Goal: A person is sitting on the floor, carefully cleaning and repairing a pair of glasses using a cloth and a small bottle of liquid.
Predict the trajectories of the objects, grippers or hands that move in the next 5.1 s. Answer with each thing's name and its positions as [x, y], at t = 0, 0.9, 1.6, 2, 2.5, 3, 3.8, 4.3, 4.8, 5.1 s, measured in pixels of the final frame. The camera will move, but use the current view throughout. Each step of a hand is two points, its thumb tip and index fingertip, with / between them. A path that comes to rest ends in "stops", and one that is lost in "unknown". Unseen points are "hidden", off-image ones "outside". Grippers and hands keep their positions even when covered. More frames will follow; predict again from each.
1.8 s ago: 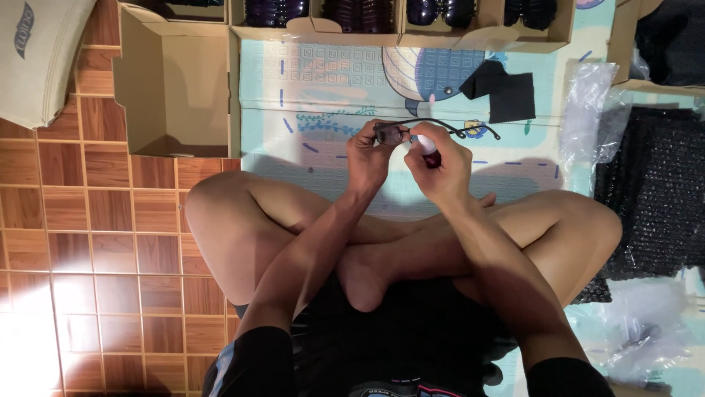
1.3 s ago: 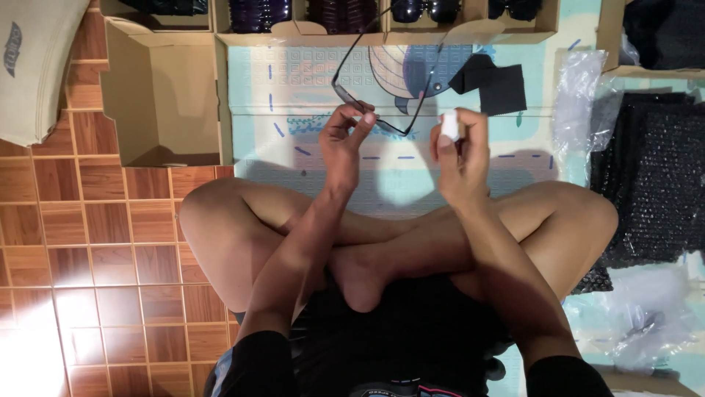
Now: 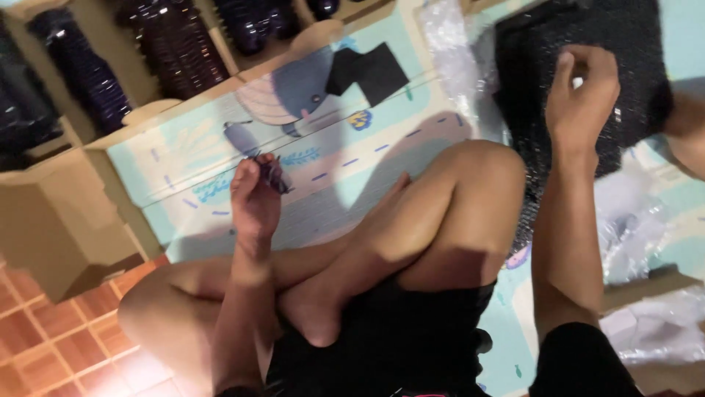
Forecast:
dark-tinted sunglasses: [270, 173] [214, 177] [237, 189] [269, 180] [272, 182] [280, 186] [280, 187] [278, 191] stops
small purple spray bottle with white cap: [577, 81] [549, 132] stops
black cleaning cloth: [347, 74] [327, 95] [307, 144] [302, 141] [295, 143] [294, 148] [295, 150] [289, 153] [286, 158] [288, 160]
left hand: [256, 169]/[257, 167] [212, 180]/[213, 183] [234, 190]/[244, 191] [274, 181]/[277, 180] [273, 184]/[278, 183] [272, 186]/[281, 185] [272, 186]/[281, 185] [275, 188]/[284, 187] [268, 188]/[280, 187] [264, 190]/[273, 191]
right hand: [572, 53]/[562, 55] [320, 104]/[331, 94] [302, 147]/[305, 138] [294, 140]/[301, 132] [303, 151]/[291, 144] [288, 155]/[289, 151] [281, 153]/[286, 152] [276, 140]/[278, 152] [271, 141]/[273, 153] [276, 157]/[279, 157]

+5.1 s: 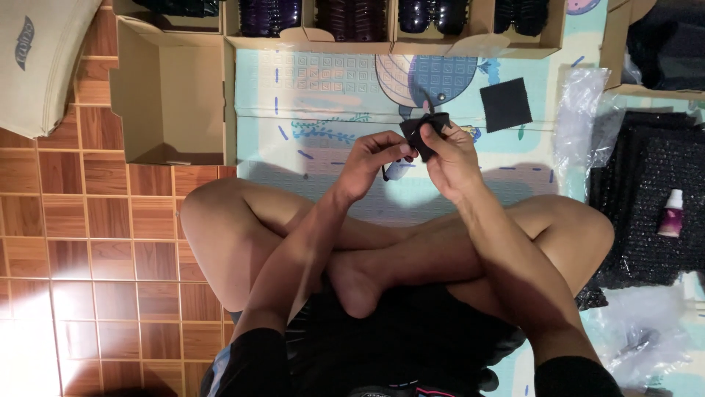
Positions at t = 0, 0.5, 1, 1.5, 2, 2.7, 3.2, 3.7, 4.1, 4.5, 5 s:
dark-tinted sunglasses: [408, 151] [406, 146] [408, 149] [412, 151] [409, 149] [403, 148] [407, 149] [405, 152] [405, 152] [383, 117] [386, 124]
black cleaning cloth: [422, 132] [420, 121] [412, 125] [426, 122] [423, 117] [409, 131] [417, 127] [412, 131] [412, 130] [420, 124] [408, 135]
left hand: [410, 146]/[413, 151] [409, 141]/[410, 148] [415, 146]/[413, 152] [417, 145]/[417, 151] [415, 146]/[415, 151] [406, 140]/[407, 148] [412, 143]/[414, 148] [414, 147]/[414, 149] [413, 148]/[413, 149] [374, 118]/[378, 126] [382, 119]/[389, 126]
right hand: [424, 124]/[423, 126] [416, 128]/[418, 122] [414, 130]/[419, 121] [427, 117]/[427, 116] [430, 113]/[430, 113] [411, 134]/[416, 135] [417, 125]/[423, 132] [414, 135]/[419, 141] [420, 131]/[417, 139] [436, 122]/[420, 125] [429, 144]/[414, 138]

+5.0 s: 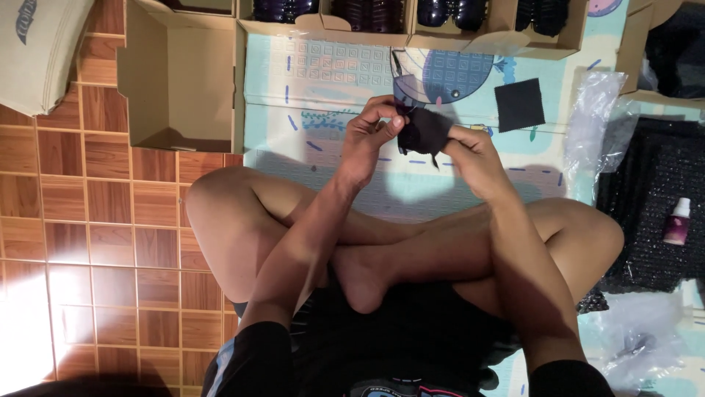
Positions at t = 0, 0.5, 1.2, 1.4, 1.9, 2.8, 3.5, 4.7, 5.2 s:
dark-tinted sunglasses: [404, 119] [410, 124] [416, 120] [420, 123] [426, 116] [429, 104] [409, 133] [400, 120] [399, 120]
black cleaning cloth: [424, 131] [417, 145] [421, 140] [424, 143] [440, 130] [435, 127] [425, 146] [420, 134] [410, 137]
left hand: [401, 114]/[407, 121] [410, 122]/[413, 128] [416, 124]/[417, 126] [420, 131]/[418, 129] [417, 129]/[410, 106] [385, 126]/[391, 134] [418, 137]/[412, 131] [398, 116]/[401, 120] [400, 119]/[399, 124]
right hand: [445, 142]/[430, 134] [415, 141]/[417, 144] [419, 136]/[421, 136] [409, 150]/[420, 146] [431, 133]/[440, 133] [424, 122]/[428, 124] [414, 155]/[422, 150] [422, 135]/[421, 137] [415, 146]/[418, 133]

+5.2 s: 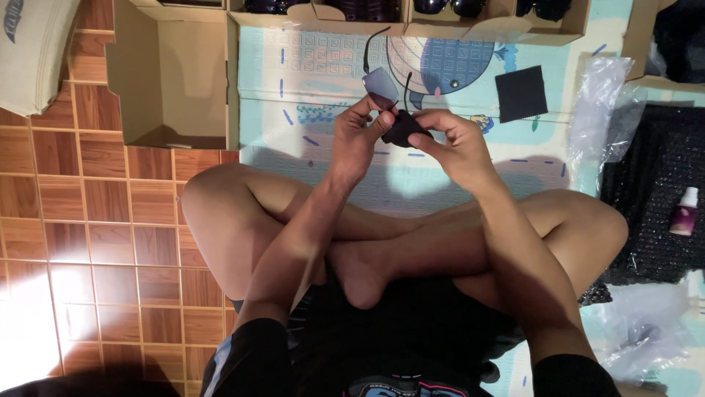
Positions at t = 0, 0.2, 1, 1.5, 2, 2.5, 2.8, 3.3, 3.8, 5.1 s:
left hand: [396, 112]/[394, 117] [396, 111]/[395, 116] [398, 110]/[398, 111] [409, 123]/[404, 122] [403, 117]/[401, 118] [410, 123]/[406, 125] [407, 121]/[405, 123] [394, 109]/[398, 116] stops
right hand: [412, 139]/[415, 126] [401, 148]/[412, 129] [422, 118]/[416, 132] [409, 127]/[412, 132] [405, 128]/[420, 102] [404, 144]/[410, 138] [407, 139]/[410, 135] [441, 119]/[409, 132] [424, 127]/[424, 140] [420, 127]/[420, 138]

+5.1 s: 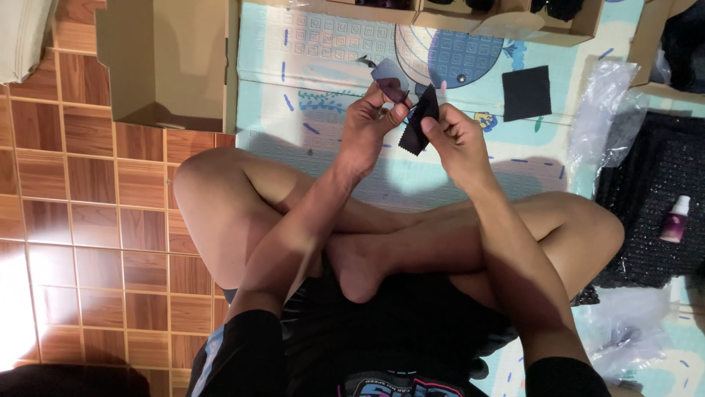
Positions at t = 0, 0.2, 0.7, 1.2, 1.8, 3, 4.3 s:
dark-tinted sunglasses: [408, 100] [409, 102] [417, 109] [418, 115] [408, 107] [424, 114] [442, 120]
black cleaning cloth: [421, 120] [424, 123] [433, 121] [424, 129] [420, 126] [453, 98] [469, 96]
left hand: [407, 104]/[408, 112] [409, 104]/[409, 110] [420, 117]/[419, 116] [423, 119]/[420, 122] [405, 105]/[409, 112] [427, 120]/[422, 124] [435, 125]/[433, 130]
right hand: [428, 121]/[427, 133] [434, 115]/[430, 133] [436, 110]/[423, 124] [414, 134]/[418, 127] [412, 141]/[421, 135] [487, 113]/[475, 106] [464, 89]/[458, 93]

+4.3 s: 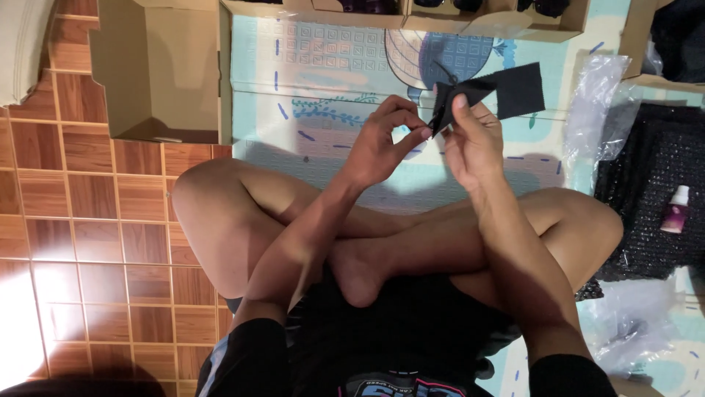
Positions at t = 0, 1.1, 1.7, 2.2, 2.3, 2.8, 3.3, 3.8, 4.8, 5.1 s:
dark-tinted sunglasses: [432, 124] [421, 121] [415, 120] [417, 123] [416, 121] [419, 126] [420, 142] [424, 151] [430, 150] [421, 155]
black cleaning cloth: [457, 99] [443, 110] [453, 110] [443, 103] [439, 106] [429, 117] [434, 119] [432, 127] [438, 122] [422, 134]
left hand: [425, 129]/[424, 134] [421, 125]/[415, 127] [413, 121]/[411, 128] [419, 126]/[417, 131] [419, 126]/[415, 131] [417, 127]/[414, 133] [424, 139]/[420, 145] [435, 140]/[423, 150] [428, 139]/[416, 153] [408, 119]/[413, 102]
right hand: [452, 93]/[446, 97] [438, 113]/[435, 114] [464, 104]/[446, 112] [471, 96]/[456, 105] [456, 101]/[449, 102] [434, 115]/[432, 112] [447, 98]/[443, 101] [435, 113]/[440, 139] [444, 110]/[436, 142] [419, 139]/[422, 145]

